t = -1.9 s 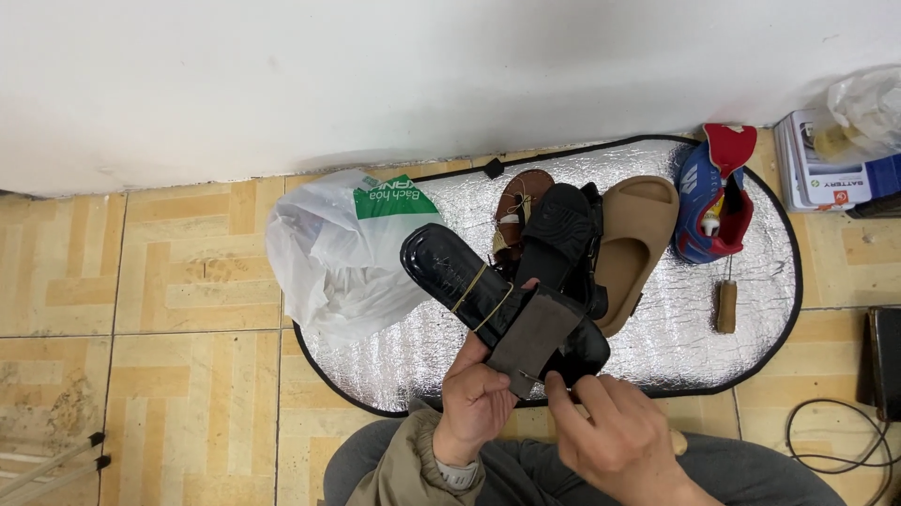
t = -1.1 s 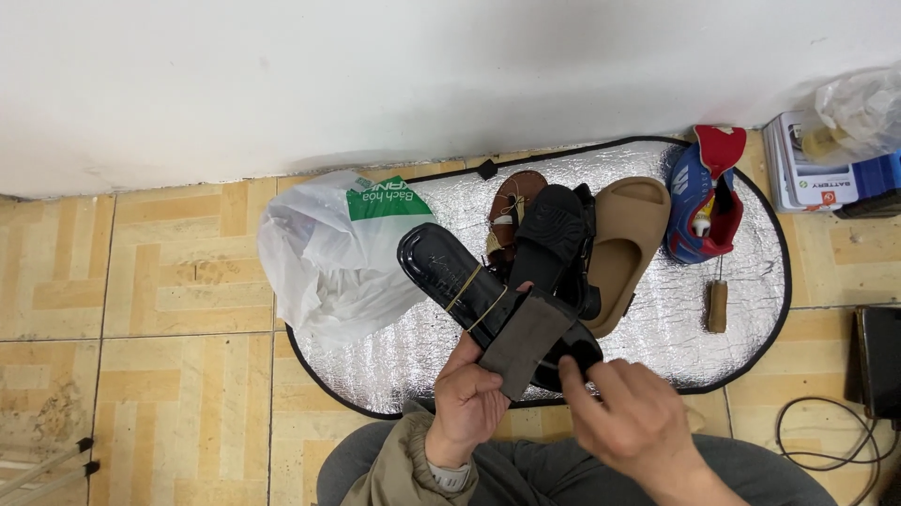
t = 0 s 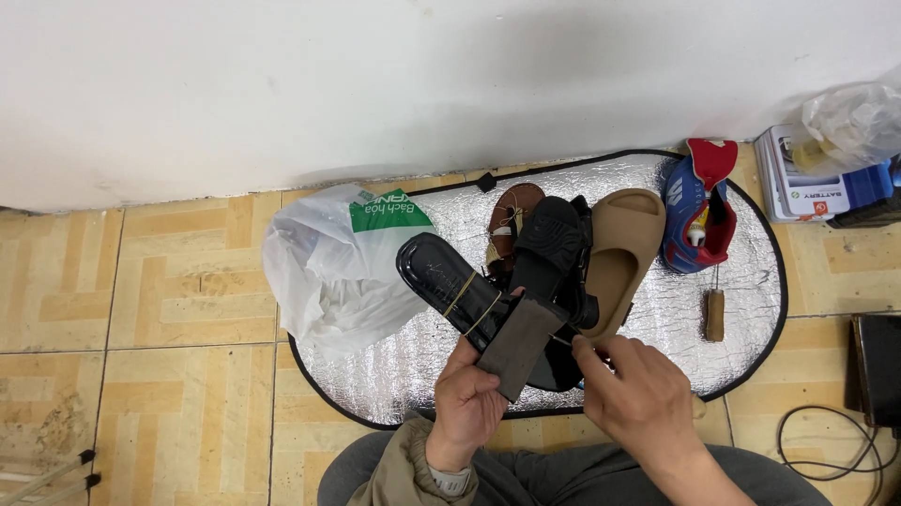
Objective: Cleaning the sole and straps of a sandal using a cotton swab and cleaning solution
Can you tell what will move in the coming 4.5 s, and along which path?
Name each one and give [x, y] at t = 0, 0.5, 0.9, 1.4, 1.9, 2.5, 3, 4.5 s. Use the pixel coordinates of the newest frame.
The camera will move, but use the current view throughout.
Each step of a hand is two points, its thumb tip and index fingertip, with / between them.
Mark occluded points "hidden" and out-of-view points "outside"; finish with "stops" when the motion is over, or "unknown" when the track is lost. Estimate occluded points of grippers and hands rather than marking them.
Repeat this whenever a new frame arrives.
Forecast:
wooden-handled scraping tool: [583, 350] [590, 381] [600, 365] [605, 396] [598, 425] [584, 372] [605, 416] hidden
left hand: [494, 386]/[505, 310] [494, 385]/[507, 311] [495, 386]/[508, 313] [493, 393]/[510, 309] [495, 395]/[513, 308] [501, 392]/[511, 305] [496, 395]/[521, 312] [511, 345]/[491, 309]
right hand: [602, 363]/[579, 340] [583, 381]/[566, 362] [598, 369]/[580, 343] [585, 385]/[565, 358] [558, 416]/[539, 391] [587, 376]/[567, 349] [569, 407]/[552, 373] [595, 328]/[581, 329]

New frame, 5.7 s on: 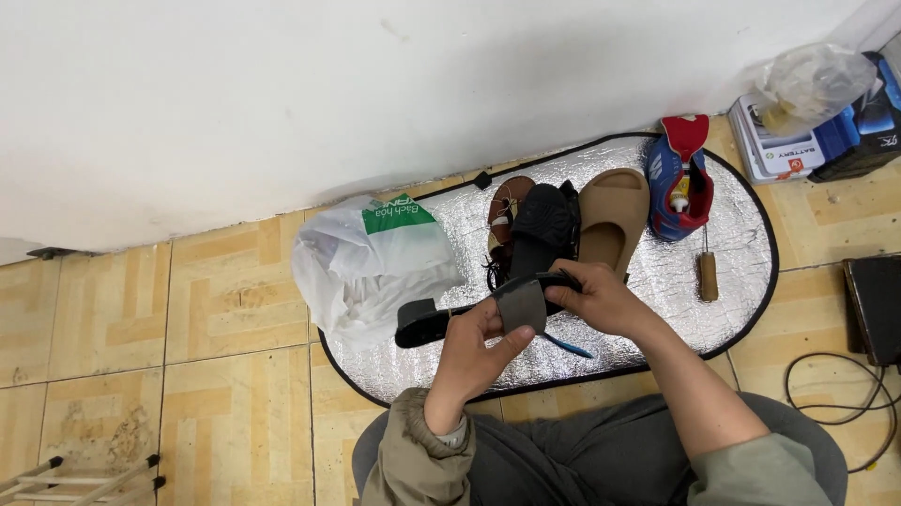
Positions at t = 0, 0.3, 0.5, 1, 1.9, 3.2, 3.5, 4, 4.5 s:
black heeled sandal with grey strap: [489, 306] [487, 301] [452, 303] [424, 296] [416, 319] [428, 323] [426, 320] [431, 327] [445, 324]
wooden-handled scraping tool: hidden [539, 326] [595, 338] [439, 426] stops
blue and white toothbrush: [563, 344] [563, 344] [563, 344] [523, 328] [416, 330] [443, 357] [454, 357] [461, 340] [512, 367]
left hand: [526, 337]/[524, 309] [486, 304]/[517, 271] [425, 285]/[473, 258] [378, 296]/[420, 256] [352, 305]/[446, 279] [365, 312]/[469, 287] [359, 310]/[459, 284] [371, 290]/[461, 278] [385, 290]/[472, 279]
right hand: [551, 295]/[551, 294] [566, 273]/[548, 271] [564, 328]/[578, 314] [546, 346]/[552, 326] [509, 308]/[512, 306] [534, 335]/[536, 342] [551, 331]/[538, 344] [549, 321]/[542, 325] [589, 358]/[578, 350]

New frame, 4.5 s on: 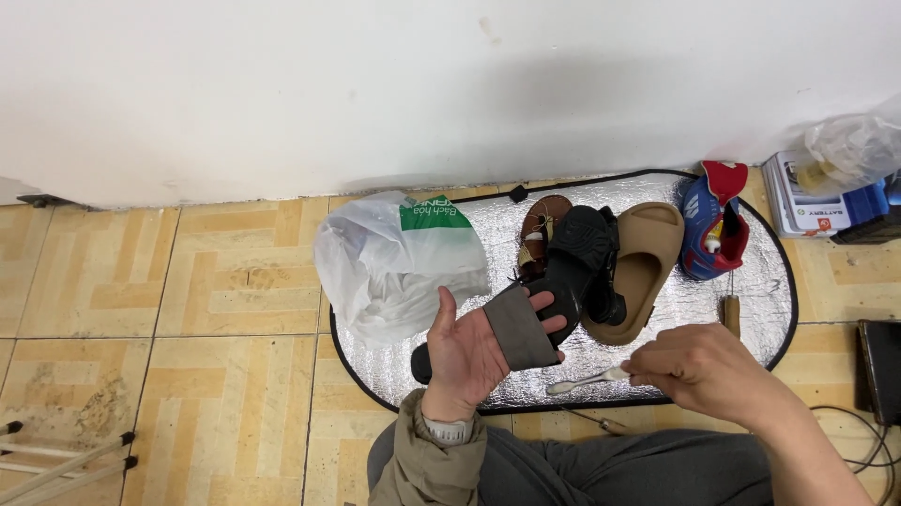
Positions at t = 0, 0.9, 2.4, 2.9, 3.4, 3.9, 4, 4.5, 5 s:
blue and white toothbrush: [602, 377] [554, 365] [553, 346] [573, 349] [622, 325] [569, 362] [609, 331] [600, 348] [578, 374]
left hand: [440, 286]/[531, 287] [483, 374]/[551, 297] [452, 369]/[514, 293] [410, 343]/[478, 284] [410, 331]/[481, 286] [419, 337]/[496, 285] [424, 346]/[492, 287] [445, 336]/[536, 304] [446, 329]/[543, 317]
right hand: [640, 381]/[629, 371] [577, 376]/[582, 375] [575, 361]/[579, 355] [590, 356]/[593, 354] [640, 331]/[645, 344] [597, 366]/[598, 373] [631, 346]/[638, 353] [633, 343]/[639, 350] [621, 364]/[619, 374]

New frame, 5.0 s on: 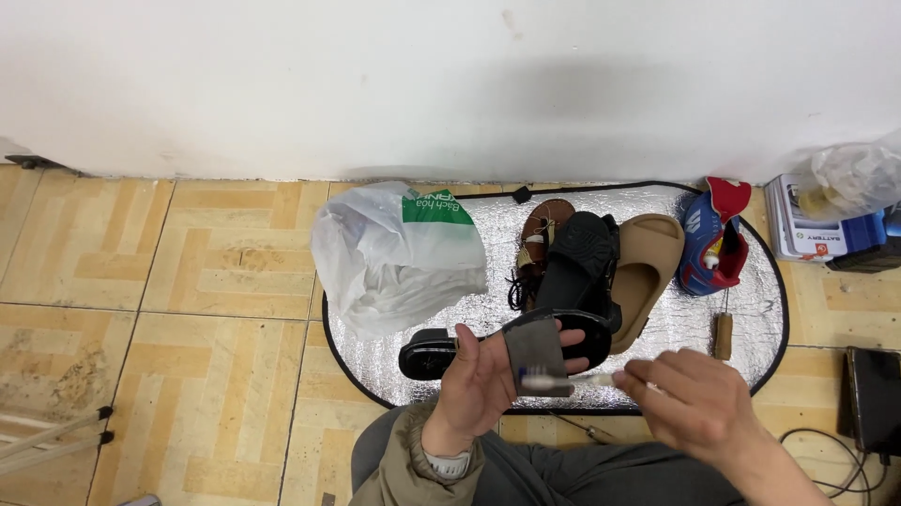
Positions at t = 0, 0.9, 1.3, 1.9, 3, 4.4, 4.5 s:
black heeled sandal with grey strap: [507, 347] [424, 297] [432, 296] [421, 295] [417, 292] stops
blue and white toothbrush: [584, 379] [574, 353] [505, 355] [490, 334] [493, 310] [554, 354] [565, 360]
left hand: [456, 326]/[553, 320] [388, 292]/[426, 260] [394, 289]/[434, 260] [382, 291]/[422, 260] [374, 291]/[411, 259] stops
right hand: [628, 373]/[625, 383] [596, 382]/[594, 366] [512, 388]/[523, 385] [510, 365]/[517, 364] [516, 340]/[521, 334] [590, 378]/[585, 365] [602, 377]/[594, 372]

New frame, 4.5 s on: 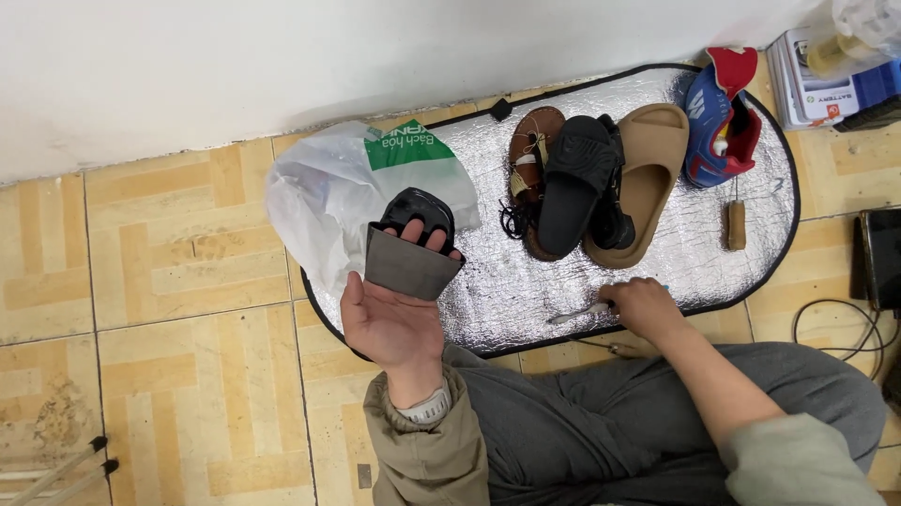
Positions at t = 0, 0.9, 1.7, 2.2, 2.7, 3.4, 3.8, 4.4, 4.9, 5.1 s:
black heeled sandal with grey strap: [404, 267] [460, 261] [585, 293] [593, 288] [584, 285] [575, 292] stops
wooden-handled scraping tool: [619, 349] [599, 345] [705, 273] [680, 261] [675, 262] [675, 252] [662, 272] [676, 251] [656, 270] [652, 286]
blue and white toothbrush: [588, 309] [618, 283] stops
left hand: [354, 276]/[388, 227] [416, 263]/[476, 218] [674, 349]/[674, 248] [676, 337]/[670, 244] [662, 337]/[648, 255] [641, 345]/[638, 253] [648, 346]/[651, 253] [636, 346]/[619, 262] [632, 339]/[648, 242] [630, 336]/[635, 248]
right hand: [617, 307]/[608, 303] [604, 338]/[609, 338] [692, 283]/[680, 267] [678, 281]/[678, 265] [666, 277]/[666, 258] [665, 272]/[668, 257] [654, 288]/[661, 270] [671, 265]/[668, 248] [654, 289]/[653, 270] [648, 299]/[648, 287]

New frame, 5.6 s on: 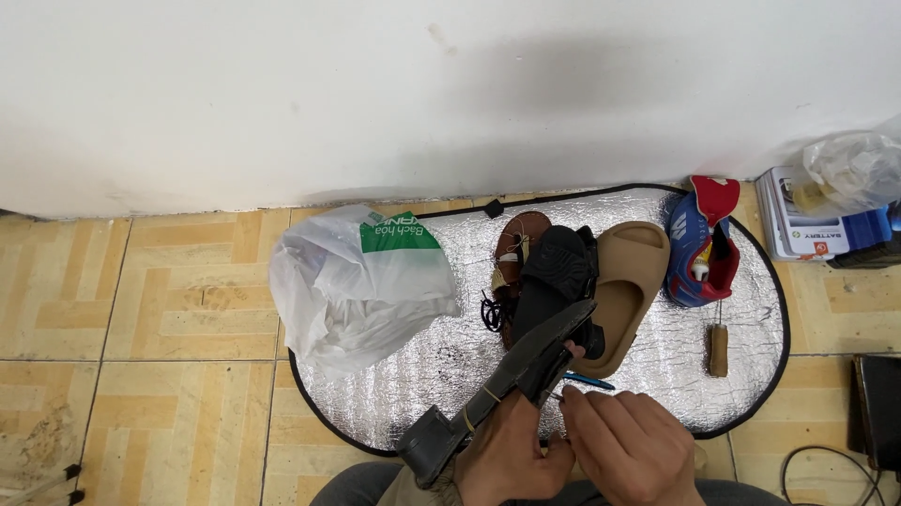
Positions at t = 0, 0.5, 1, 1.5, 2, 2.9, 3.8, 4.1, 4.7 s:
wooden-handled scraping tool: [560, 398] [554, 402] [548, 400] [555, 397] [558, 393] [562, 389] [564, 381] [564, 383] [576, 363]
left hand: [552, 437]/[569, 349] [550, 433]/[550, 364] [544, 427]/[545, 380] [546, 428]/[548, 364] [548, 428]/[547, 374] [548, 430]/[547, 354] [546, 430]/[545, 367] [546, 430]/[548, 368] [550, 432]/[551, 358]
right hand: [570, 410]/[571, 396] [566, 418]/[563, 398] [559, 417]/[559, 397] [566, 412]/[566, 396] [570, 406]/[568, 389] [573, 399]/[569, 385] [579, 391]/[576, 379] [575, 394]/[573, 380] [592, 371]/[588, 361]

